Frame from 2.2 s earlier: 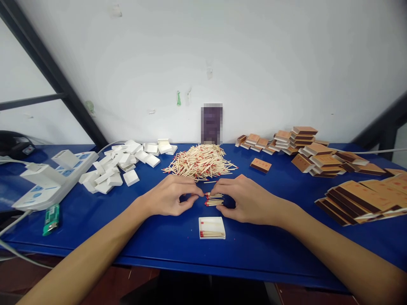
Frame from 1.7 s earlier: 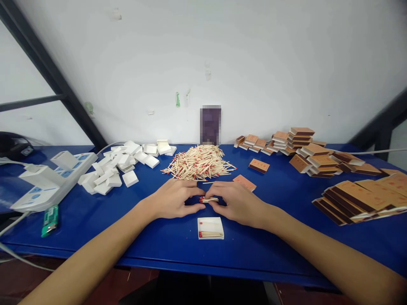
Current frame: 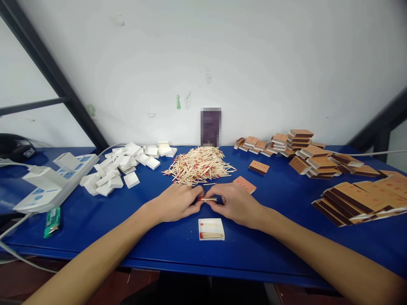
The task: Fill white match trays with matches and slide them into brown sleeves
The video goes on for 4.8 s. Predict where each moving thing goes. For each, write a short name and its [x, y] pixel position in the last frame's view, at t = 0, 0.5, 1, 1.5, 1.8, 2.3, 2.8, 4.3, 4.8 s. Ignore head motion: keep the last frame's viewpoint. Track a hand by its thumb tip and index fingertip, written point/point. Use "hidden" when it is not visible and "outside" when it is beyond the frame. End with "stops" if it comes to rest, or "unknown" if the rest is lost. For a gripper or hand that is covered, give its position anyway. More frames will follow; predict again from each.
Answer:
bunch of red-tipped matches: [208, 199] [209, 199] [211, 226] stops
left hand: [201, 201]/[197, 201] [201, 201]/[197, 201] [204, 245]/[202, 228] [203, 242]/[198, 221] [205, 242]/[198, 221] [209, 248]/[200, 220] [180, 187]/[184, 189] [186, 194]/[189, 195] [181, 194]/[182, 195]
right hand: [210, 201]/[207, 202] [211, 200]/[207, 202] [214, 230]/[211, 232] [215, 230]/[216, 234] [216, 230]/[211, 236] [215, 226]/[214, 232] [216, 190]/[210, 189] [209, 199]/[203, 199] [215, 199]/[214, 204]

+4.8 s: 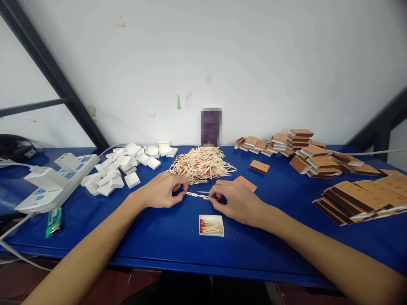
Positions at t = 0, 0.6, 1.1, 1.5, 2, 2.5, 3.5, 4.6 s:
bunch of red-tipped matches: [193, 194] [193, 197] [208, 202] [213, 199] [216, 199] [222, 204] [210, 201] [206, 201]
left hand: [181, 194]/[183, 195] [182, 198]/[184, 199] [198, 200]/[199, 202] [197, 197]/[196, 199] [201, 209]/[206, 207] [189, 205]/[195, 212] [204, 208]/[203, 209] [192, 201]/[198, 199]
right hand: [215, 199]/[214, 203] [215, 202]/[220, 206] [221, 208]/[224, 209] [226, 203]/[226, 204] [230, 198]/[217, 201] [228, 205]/[222, 210] [219, 199]/[218, 203] [211, 202]/[207, 201]

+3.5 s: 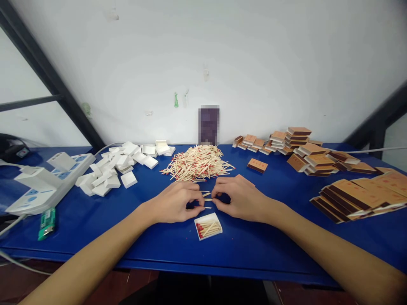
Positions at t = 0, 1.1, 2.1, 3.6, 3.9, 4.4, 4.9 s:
left hand: [202, 207]/[201, 209] [190, 201]/[195, 199] [192, 200]/[196, 199] [192, 189]/[197, 188] [192, 190]/[197, 190] [190, 192]/[190, 194] [188, 198]/[194, 201]
right hand: [217, 199]/[216, 202] [209, 202]/[205, 201] [215, 199]/[212, 201] [209, 192]/[204, 189] [212, 192]/[205, 192] [210, 194]/[210, 197] [208, 191]/[204, 190]

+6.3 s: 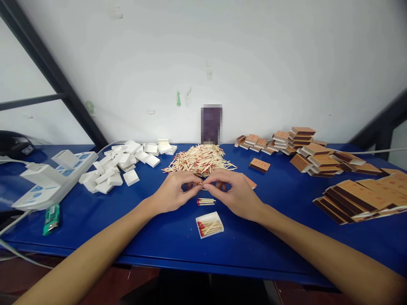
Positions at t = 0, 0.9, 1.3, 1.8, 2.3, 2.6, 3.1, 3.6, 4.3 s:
left hand: [202, 185]/[203, 188] [183, 185]/[190, 184] [190, 190]/[192, 193] [190, 194]/[195, 193] [187, 193]/[187, 194] [195, 190]/[195, 192] [200, 189]/[201, 191] [193, 191]/[196, 190] [192, 189]/[196, 189]
right hand: [206, 186]/[203, 188] [212, 191]/[209, 190] [213, 191]/[211, 194] [211, 189]/[209, 194] [210, 189]/[208, 193] [210, 188]/[209, 193] [209, 190]/[209, 194] [211, 192]/[210, 196] [220, 196]/[210, 193]

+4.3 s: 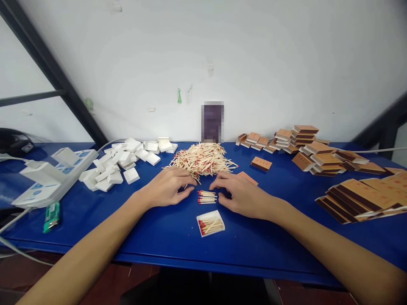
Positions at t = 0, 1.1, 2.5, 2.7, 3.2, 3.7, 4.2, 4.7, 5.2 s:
white match tray: [211, 223] [211, 223] [211, 223] [211, 223] [211, 223] [211, 218] [211, 213] [211, 208] [210, 208]
bunch of red-tipped matches: [207, 198] [206, 195] [206, 193] [206, 192] [206, 192] [218, 186] [219, 193] [213, 206] [212, 207]
left hand: [193, 188]/[197, 187] [203, 202]/[204, 191] [201, 195]/[201, 193] [200, 195]/[199, 194] [198, 196]/[199, 192] [207, 231]/[204, 212] [206, 221]/[205, 209] [210, 229]/[202, 203] [202, 196]/[201, 195]
right hand: [221, 194]/[211, 192] [208, 198]/[208, 197] [208, 194]/[204, 197] [208, 193]/[204, 197] [212, 192]/[207, 195] [223, 187]/[217, 189] [224, 195]/[219, 198] [217, 210]/[215, 217] [213, 210]/[211, 216]

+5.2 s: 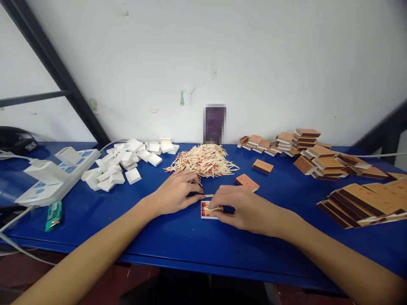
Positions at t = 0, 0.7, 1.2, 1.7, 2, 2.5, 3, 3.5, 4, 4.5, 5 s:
pair of red-tipped matches: [207, 197] [205, 196] [207, 192] [211, 205] hidden hidden hidden hidden hidden hidden hidden
left hand: [203, 197]/[203, 196] [199, 197]/[196, 198] [202, 195]/[201, 196] [206, 210]/[201, 200] [207, 219]/[202, 204] [208, 219]/[201, 203] [206, 217]/[197, 205] [195, 182]/[184, 191] [185, 187]/[186, 190] [189, 192]/[192, 194] [190, 190]/[194, 192]
right hand: [214, 212]/[213, 218] [222, 210]/[227, 215] [224, 199]/[223, 202] [221, 206]/[216, 205] [220, 206]/[220, 210] [211, 208]/[214, 214] [212, 206]/[210, 208] [218, 190]/[213, 191] [212, 176]/[217, 178] [212, 172]/[216, 177] [215, 173]/[219, 175]

